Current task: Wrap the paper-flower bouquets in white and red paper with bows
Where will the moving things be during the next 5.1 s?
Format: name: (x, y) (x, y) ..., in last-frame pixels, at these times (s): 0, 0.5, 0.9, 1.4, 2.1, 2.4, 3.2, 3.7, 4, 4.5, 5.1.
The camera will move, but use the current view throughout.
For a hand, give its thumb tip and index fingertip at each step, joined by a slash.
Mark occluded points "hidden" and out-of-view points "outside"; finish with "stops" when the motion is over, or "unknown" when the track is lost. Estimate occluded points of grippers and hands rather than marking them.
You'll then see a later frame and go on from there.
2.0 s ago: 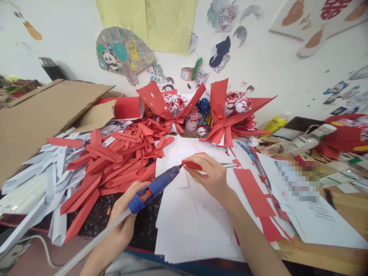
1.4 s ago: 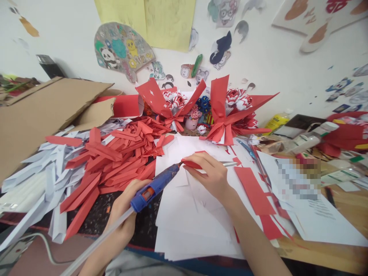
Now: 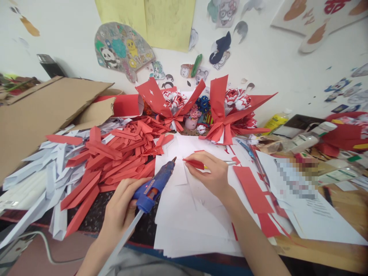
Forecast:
blue hot glue gun: (155, 187) (155, 186) (157, 184) (169, 183) (165, 184) stops
small red paper bow piece: (194, 163) (196, 162) (205, 155) (203, 157) (205, 156) (206, 155) (214, 147) (209, 154) (207, 154) (211, 150) (216, 145)
left hand: (138, 198)/(149, 182) (138, 195)/(148, 181) (140, 194)/(149, 180) (155, 195)/(157, 179) (164, 178)/(167, 169) (191, 156)/(189, 158) outside (189, 112)/(181, 118) (177, 102)/(178, 104) (187, 104)/(184, 108) (209, 145)/(212, 142)
right hand: (191, 162)/(187, 162) (191, 161)/(188, 160) (199, 153)/(199, 151) (197, 155)/(196, 153) (199, 154)/(198, 152) (199, 153)/(199, 150) (209, 145)/(209, 142) (204, 152)/(203, 147) (202, 153)/(201, 149) (205, 149)/(207, 147) (211, 148)/(215, 145)

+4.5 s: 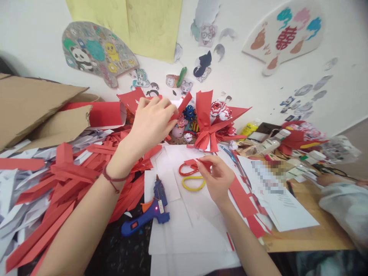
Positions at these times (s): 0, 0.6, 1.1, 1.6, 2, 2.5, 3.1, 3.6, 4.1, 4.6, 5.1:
small red paper bow piece: (205, 164) (211, 160) (212, 159) (213, 159) (213, 159) (212, 159) (211, 159) (210, 159) (205, 157) (203, 154) (203, 154)
left hand: (179, 119)/(176, 122) (205, 162)/(208, 158) (207, 160)/(207, 159) (208, 159)/(207, 157) (206, 158)/(207, 157) (207, 157)/(207, 156) (209, 159)/(208, 156) (207, 158)/(208, 156) (208, 155)/(205, 152) (205, 150)/(201, 147) (203, 149)/(201, 145)
right hand: (199, 163)/(201, 161) (206, 162)/(209, 159) (206, 161)/(211, 159) (207, 160)/(211, 157) (207, 160)/(211, 154) (206, 160)/(210, 155) (205, 161)/(209, 156) (205, 161)/(208, 155) (208, 156)/(206, 151) (205, 154)/(197, 159) (206, 155)/(199, 159)

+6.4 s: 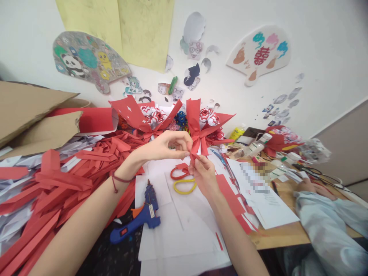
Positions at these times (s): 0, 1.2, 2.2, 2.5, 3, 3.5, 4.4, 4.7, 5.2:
blue hot glue gun: (148, 209) (148, 209) (148, 209) (148, 209) (149, 211) (148, 210) (145, 230) stops
small red paper bow piece: (193, 158) (192, 157) (195, 162) (195, 166) (190, 168) (170, 182) (168, 188) stops
left hand: (190, 155)/(190, 150) (190, 156)/(189, 153) (181, 159)/(184, 151) (156, 173)/(149, 177) (140, 222)/(139, 206) (138, 223)/(135, 207) (123, 254)/(134, 222) (126, 249)/(136, 220) (121, 253)/(133, 222)
right hand: (196, 160)/(193, 158) (198, 157)/(194, 150) (197, 161)/(194, 155) (200, 162)/(192, 159) (193, 165)/(187, 162) (166, 181)/(166, 181) (168, 184)/(163, 188) stops

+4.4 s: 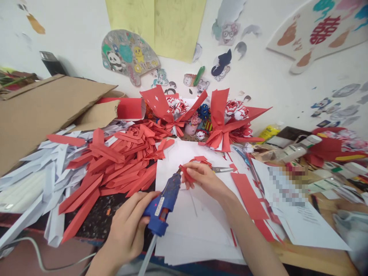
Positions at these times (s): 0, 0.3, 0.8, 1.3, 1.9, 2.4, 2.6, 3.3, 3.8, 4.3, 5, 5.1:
blue hot glue gun: (164, 203) (164, 202) (163, 203) (163, 204) (159, 202) stops
left hand: (146, 216)/(155, 194) (148, 213)/(157, 193) (144, 215)/(154, 194) (145, 217)/(155, 196) (142, 215)/(154, 197) (141, 215)/(152, 197) (140, 214)/(151, 197) stops

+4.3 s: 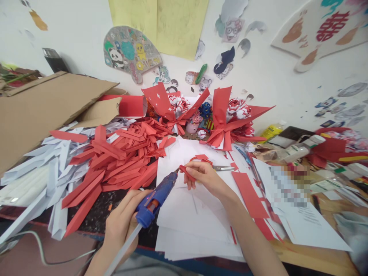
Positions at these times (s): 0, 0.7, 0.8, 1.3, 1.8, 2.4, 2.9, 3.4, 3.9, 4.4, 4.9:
blue hot glue gun: (157, 199) (158, 198) (157, 199) (159, 199) (158, 196) (165, 188) (171, 178) (168, 180) stops
small red paper bow piece: (186, 172) (185, 173) (186, 173) (186, 174) (185, 173) (190, 168) (193, 164) (206, 153) (207, 125) (204, 116) (216, 111)
left hand: (140, 212)/(151, 195) (140, 210)/(152, 192) (139, 210)/(151, 193) (143, 211)/(154, 194) (142, 210)/(152, 193) (153, 197)/(159, 183) (164, 185)/(164, 172) (204, 146)/(202, 145) (207, 118)/(207, 118) (210, 106)/(205, 108) (219, 111)/(212, 112)
right hand: (186, 168)/(183, 174) (186, 170)/(183, 175) (186, 170)/(182, 175) (185, 171)/(181, 173) (184, 171)/(182, 171) (188, 165)/(186, 165) (197, 159)/(187, 163) (211, 147)/(201, 158) (213, 117)/(203, 131) (209, 109)/(198, 116) (217, 115)/(218, 109)

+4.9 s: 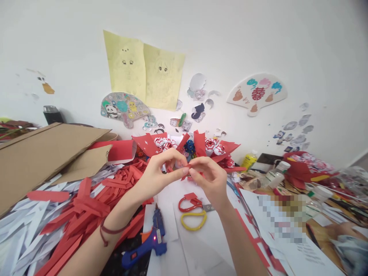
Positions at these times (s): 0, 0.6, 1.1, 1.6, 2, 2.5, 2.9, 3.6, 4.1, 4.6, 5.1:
small red paper bow piece: (189, 168) (197, 179) (188, 186) (194, 183) (198, 179) (199, 178) (199, 178) (198, 177) (199, 177) (198, 178) (197, 180)
left hand: (190, 169)/(186, 169) (187, 181)/(188, 181) (184, 176)/(188, 190) (186, 179)/(187, 190) (192, 183)/(191, 180) (194, 181)/(192, 178) (195, 182)/(192, 178) (194, 180)/(192, 177) (193, 181)/(192, 177) (194, 182)/(192, 179) (192, 183)/(192, 183)
right hand: (190, 171)/(191, 165) (190, 182)/(190, 178) (188, 191)/(188, 188) (188, 189)/(189, 187) (191, 183)/(193, 180) (193, 180)/(195, 178) (193, 180)/(196, 178) (192, 179)/(195, 177) (192, 180)/(195, 178) (191, 181)/(195, 180) (190, 185)/(192, 184)

